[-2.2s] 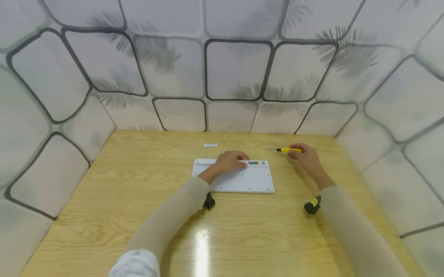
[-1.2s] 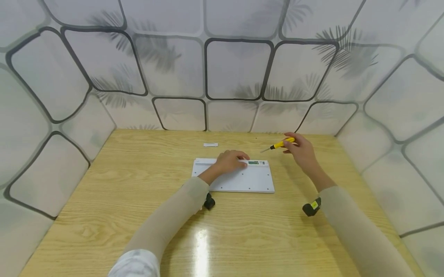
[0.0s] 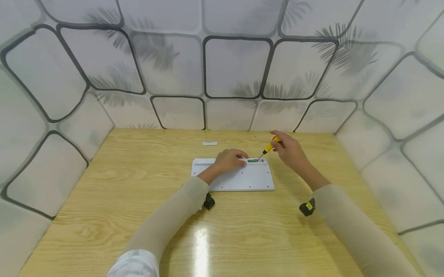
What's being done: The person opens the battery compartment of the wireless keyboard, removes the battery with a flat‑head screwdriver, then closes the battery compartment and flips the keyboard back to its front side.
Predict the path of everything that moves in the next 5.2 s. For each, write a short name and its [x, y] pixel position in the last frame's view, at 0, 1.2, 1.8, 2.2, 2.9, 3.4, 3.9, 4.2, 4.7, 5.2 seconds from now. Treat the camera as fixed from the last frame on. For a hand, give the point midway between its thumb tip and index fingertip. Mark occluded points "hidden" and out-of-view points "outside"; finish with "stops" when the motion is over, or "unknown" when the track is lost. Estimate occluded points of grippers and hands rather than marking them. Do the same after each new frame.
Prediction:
yellow-handled screwdriver: [269, 148] [266, 146] [276, 149] [261, 155] [277, 149] [272, 148] [265, 147] [264, 149] [264, 150] [274, 151]
right hand: [270, 137] [265, 134] [280, 138] [268, 146] [283, 138] [275, 136] [265, 136] [262, 138] [263, 141] [276, 143]

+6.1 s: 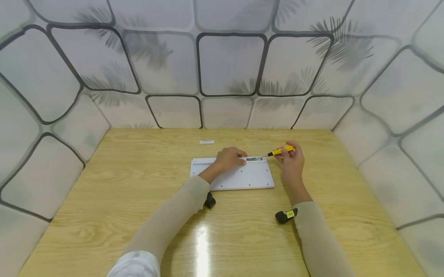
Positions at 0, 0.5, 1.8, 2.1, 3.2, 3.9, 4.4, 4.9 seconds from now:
yellow-handled screwdriver: [277, 152] [279, 153] [281, 154] [281, 154] [280, 164] [297, 164] [310, 166] [310, 166]
right hand: [284, 145] [287, 148] [289, 148] [288, 149] [283, 165] [300, 167] [313, 170] [311, 168]

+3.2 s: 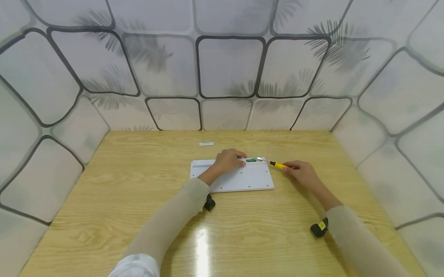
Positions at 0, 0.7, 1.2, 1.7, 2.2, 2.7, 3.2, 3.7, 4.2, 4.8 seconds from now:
yellow-handled screwdriver: [279, 165] [297, 165] [309, 167] stops
left hand: [247, 159] [246, 159] [246, 159] [246, 160] [246, 159] [246, 159] [246, 160] [246, 159] [246, 159] [257, 159]
right hand: [283, 166] [299, 168] [312, 171] [310, 169] [310, 169] [316, 164] [302, 153] [264, 158] stops

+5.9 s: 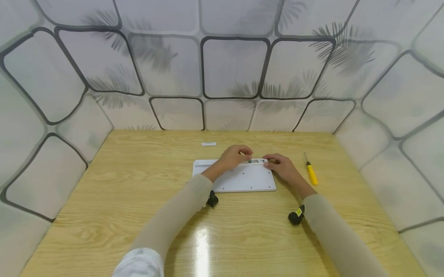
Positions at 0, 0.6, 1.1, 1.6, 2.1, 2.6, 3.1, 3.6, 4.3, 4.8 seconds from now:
green battery: [248, 159] [244, 159] [237, 153] [218, 150] [212, 151] stops
left hand: [252, 155] [243, 157] [236, 154] [217, 151] [210, 151] [208, 151] [208, 151] [207, 150] [209, 142] [209, 143]

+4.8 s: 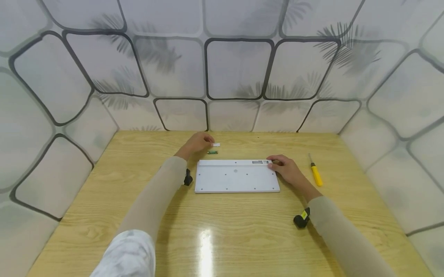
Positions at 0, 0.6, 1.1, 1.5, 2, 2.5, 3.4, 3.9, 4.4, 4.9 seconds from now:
white battery cover: [214, 145] [214, 145] [214, 143] [221, 142] [234, 143] [250, 150] [264, 161] stops
left hand: [213, 143] [212, 144] [213, 142] [219, 141] [232, 143] [249, 149] [263, 159] stops

